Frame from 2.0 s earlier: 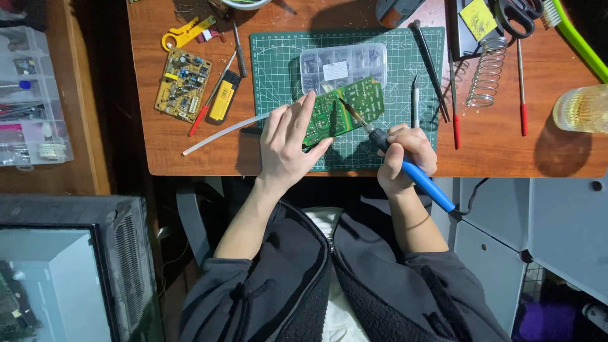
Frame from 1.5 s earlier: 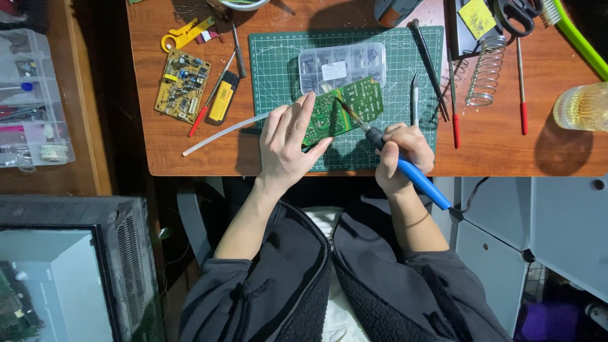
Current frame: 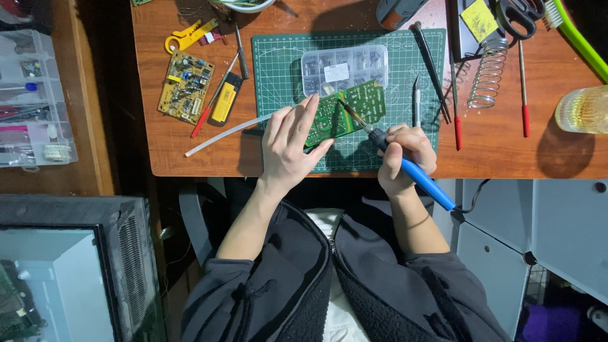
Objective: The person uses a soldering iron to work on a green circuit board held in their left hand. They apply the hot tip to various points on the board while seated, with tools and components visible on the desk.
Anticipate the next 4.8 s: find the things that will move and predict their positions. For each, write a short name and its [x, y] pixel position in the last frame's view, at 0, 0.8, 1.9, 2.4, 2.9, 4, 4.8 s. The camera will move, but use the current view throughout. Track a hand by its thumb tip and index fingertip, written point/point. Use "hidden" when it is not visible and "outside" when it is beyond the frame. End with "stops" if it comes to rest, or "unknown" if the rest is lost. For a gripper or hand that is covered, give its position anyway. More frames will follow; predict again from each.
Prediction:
right hand: [392, 141]/[390, 143] [395, 145]/[394, 142] [390, 145]/[388, 147] [394, 147]/[391, 149] [395, 147]/[391, 149] [399, 145]/[396, 144] [404, 149]/[398, 144]

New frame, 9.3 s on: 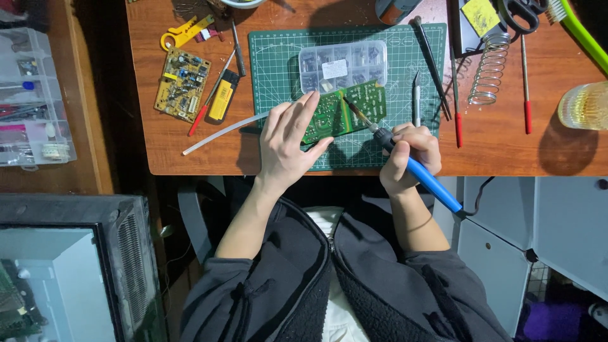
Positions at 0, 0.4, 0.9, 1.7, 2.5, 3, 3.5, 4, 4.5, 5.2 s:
blue-handled soldering iron: [413, 165] [413, 167] [416, 170] [410, 170] [414, 178] [414, 179] [416, 174] [415, 167] [416, 167] [442, 181]
left hand: [334, 133]/[319, 95] [334, 134]/[320, 95] [335, 133]/[318, 94] [334, 132]/[317, 92] [334, 132]/[326, 105] [333, 131]/[328, 107] [335, 132]/[318, 98] [336, 131]/[317, 94] stops
right hand: [403, 141]/[398, 143] [403, 141]/[400, 143] [409, 147]/[403, 149] [400, 145]/[394, 149] [404, 154]/[398, 156] [404, 155]/[396, 156] [407, 152]/[400, 154] [406, 141]/[399, 146] [408, 139]/[400, 146] [444, 160]/[429, 163]

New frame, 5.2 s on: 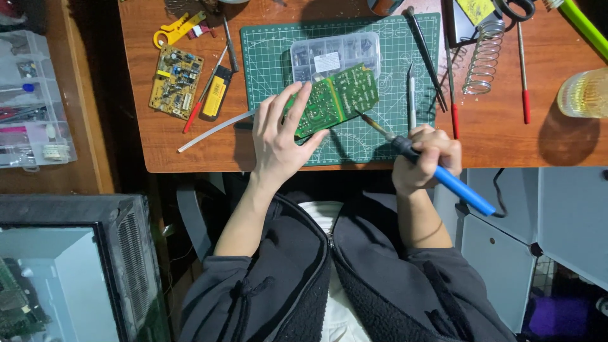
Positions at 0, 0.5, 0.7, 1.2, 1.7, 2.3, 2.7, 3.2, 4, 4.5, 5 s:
green circuit board: [331, 101] [334, 93] [338, 93] [335, 92] [332, 88] [337, 91] stops
blue-handled soldering iron: [437, 171] [454, 174] [452, 175] [437, 178] [409, 167] [404, 160] [407, 160] [412, 168] [422, 178] [425, 172] [425, 162]
left hand: [325, 126]/[308, 85] [328, 116]/[312, 79] [329, 115]/[318, 78] [329, 116]/[318, 77] [320, 116]/[314, 74] [323, 119]/[315, 79] [324, 119]/[314, 80] [324, 118]/[312, 79] stops
right hand: [438, 150]/[423, 153] [462, 155]/[443, 157] [458, 154]/[438, 155] [437, 161]/[419, 158] [405, 152]/[395, 140] [397, 141]/[383, 134] [405, 145]/[388, 133] [412, 153]/[392, 142] [415, 157]/[398, 155] [428, 157]/[408, 147] [422, 137]/[411, 140]

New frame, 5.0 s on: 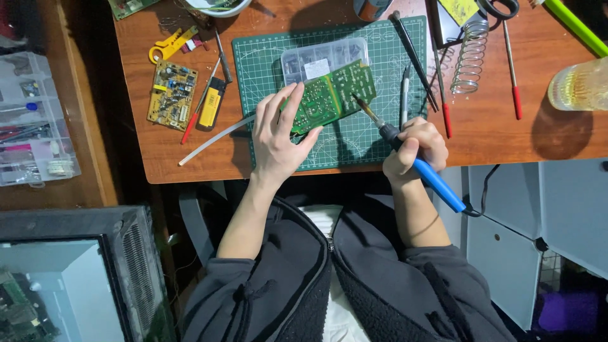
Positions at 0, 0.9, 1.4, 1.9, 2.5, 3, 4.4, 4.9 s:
blue-handled soldering iron: [418, 164] [417, 165] [416, 165] [416, 165] [417, 162] [421, 167] [398, 166] [400, 165]
right hand: [414, 141]/[404, 143] [414, 140]/[400, 143] [411, 139]/[398, 141] [410, 140]/[397, 141] [415, 136]/[402, 138] [416, 143]/[402, 146] [379, 140]/[378, 140] [386, 141]/[381, 138]

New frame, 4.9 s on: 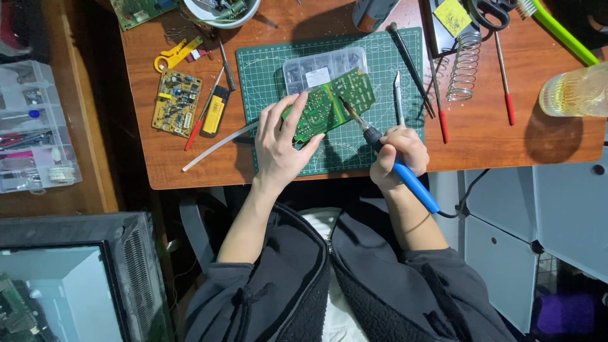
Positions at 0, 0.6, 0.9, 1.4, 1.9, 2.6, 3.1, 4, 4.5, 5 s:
blue-handled soldering iron: [399, 169] [397, 169] [394, 168] [394, 169] [387, 170] [386, 170] [391, 169] [400, 170] [396, 169] [394, 170]
left hand: [321, 131]/[305, 94] [321, 131]/[308, 100] [321, 132]/[308, 101] [321, 131]/[310, 103] [320, 131]/[318, 110] [320, 130]/[316, 106] [321, 133]/[309, 100] [324, 132]/[323, 110] [326, 132]/[320, 108] [325, 133]/[315, 104]

